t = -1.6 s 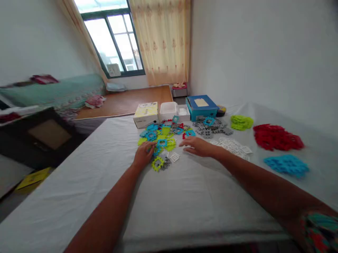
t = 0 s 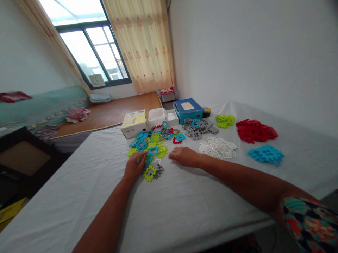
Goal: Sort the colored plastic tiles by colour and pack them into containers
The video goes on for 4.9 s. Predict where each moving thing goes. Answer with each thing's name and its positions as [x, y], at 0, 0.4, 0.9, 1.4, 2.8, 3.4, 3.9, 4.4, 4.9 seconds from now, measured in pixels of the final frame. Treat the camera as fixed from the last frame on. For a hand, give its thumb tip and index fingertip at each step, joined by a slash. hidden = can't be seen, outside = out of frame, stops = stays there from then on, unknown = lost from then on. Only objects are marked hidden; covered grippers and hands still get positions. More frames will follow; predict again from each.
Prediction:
small white square tile: [172, 160] [197, 146] hidden hidden hidden hidden hidden hidden hidden
blue square frame tile: [153, 150] [153, 150] [153, 150] [162, 159] [273, 154] hidden hidden hidden hidden
left hand: [145, 156]/[148, 154] [145, 156]/[149, 154] [155, 164]/[158, 160] [151, 160]/[154, 158] [143, 154]/[146, 152] unknown
right hand: [173, 159]/[172, 160] [194, 147]/[197, 150] [174, 156]/[170, 155] [167, 165]/[166, 164] [257, 148]/[258, 144] [162, 127]/[162, 126] [165, 144]/[164, 145] [148, 134]/[150, 134] [170, 138]/[172, 135]

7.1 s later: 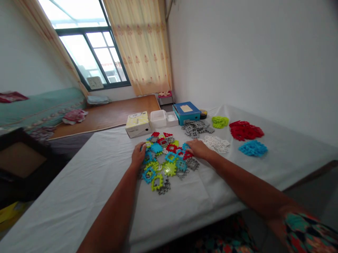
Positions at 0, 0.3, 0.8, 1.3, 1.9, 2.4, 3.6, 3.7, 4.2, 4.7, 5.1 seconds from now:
blue square frame tile: [186, 146] [185, 148] [226, 152] [256, 160] [254, 158] hidden hidden hidden hidden hidden hidden
right hand: [187, 152]/[185, 147] [186, 149]/[182, 145] [227, 154]/[224, 151] [257, 156]/[260, 148] [251, 155]/[258, 141] [246, 150]/[251, 139] [236, 123]/[238, 116] [239, 125]/[240, 118] [241, 150]/[243, 137] [253, 157]/[256, 140] [245, 149]/[248, 138]

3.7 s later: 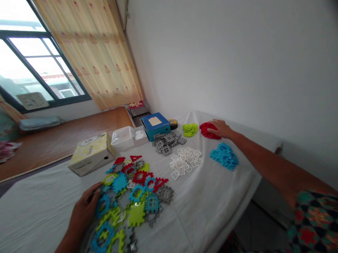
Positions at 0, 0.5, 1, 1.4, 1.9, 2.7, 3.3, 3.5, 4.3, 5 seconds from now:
blue square frame tile: [138, 193] [138, 193] [138, 193] [138, 193] [138, 193] [139, 195] [157, 165] [209, 157] [218, 163] hidden
right hand: [208, 132]/[208, 125] [214, 158]/[214, 143] [226, 164]/[224, 145] [217, 158]/[217, 145] [184, 153]/[180, 151] [138, 207]/[135, 192] [160, 175]/[158, 169] [208, 163]/[205, 159] [216, 165]/[214, 158] [150, 206]/[147, 189]

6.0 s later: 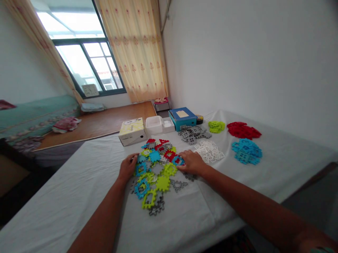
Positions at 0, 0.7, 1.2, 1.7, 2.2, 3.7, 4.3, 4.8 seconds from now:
small blue frame tile: [178, 161] [211, 147] hidden hidden hidden hidden hidden hidden
solid blue square tile: [155, 156] [155, 156] [155, 156] [153, 159] [195, 153] hidden hidden hidden
red frame tile: [170, 155] [170, 155] [170, 155] [170, 155] [170, 155] [200, 135] hidden hidden
right hand: [177, 168]/[178, 157] [212, 153]/[212, 147] [203, 157]/[200, 153] [154, 163]/[151, 159] [196, 152]/[192, 146] [201, 139]/[199, 133] [199, 142]/[196, 141] [189, 165]/[184, 160]

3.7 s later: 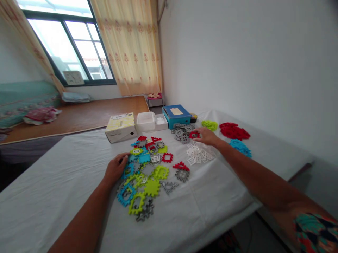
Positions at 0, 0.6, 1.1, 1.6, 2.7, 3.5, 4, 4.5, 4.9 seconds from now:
red triangle tile: [181, 167] [181, 167] [181, 159] [231, 124] hidden hidden hidden hidden hidden
red square frame tile: [167, 157] [167, 157] [167, 157] [167, 157] [209, 129] [222, 126] hidden hidden hidden
solid lime green tile: [163, 150] [163, 150] [163, 150] [163, 150] [163, 150] [163, 150] [163, 150] [162, 152] [192, 131]
right hand: [195, 139]/[193, 132] [193, 142]/[190, 141] [182, 165]/[177, 160] [229, 125]/[231, 122] [207, 132]/[209, 129] [223, 129]/[222, 129] [170, 154]/[168, 150] [165, 156]/[165, 150] [193, 135]/[194, 132]

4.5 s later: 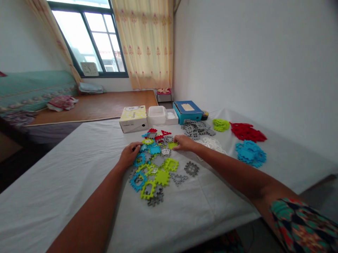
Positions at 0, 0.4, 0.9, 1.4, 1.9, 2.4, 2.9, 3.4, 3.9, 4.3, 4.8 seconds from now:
solid lime green tile: [173, 145] [203, 128] [215, 122] hidden hidden hidden hidden hidden hidden hidden hidden
grey square tile: [192, 169] [192, 169] [192, 169] [192, 169] [192, 169] [192, 169] [205, 137] [205, 132] hidden hidden hidden
right hand: [174, 150]/[175, 144] [205, 132]/[205, 128] [215, 124]/[216, 121] [201, 122]/[201, 125] [196, 122]/[196, 125] [184, 165]/[182, 158] [204, 145]/[199, 137] [203, 137]/[200, 130] [179, 142]/[175, 138] [172, 160]/[172, 156] [182, 171]/[175, 161]

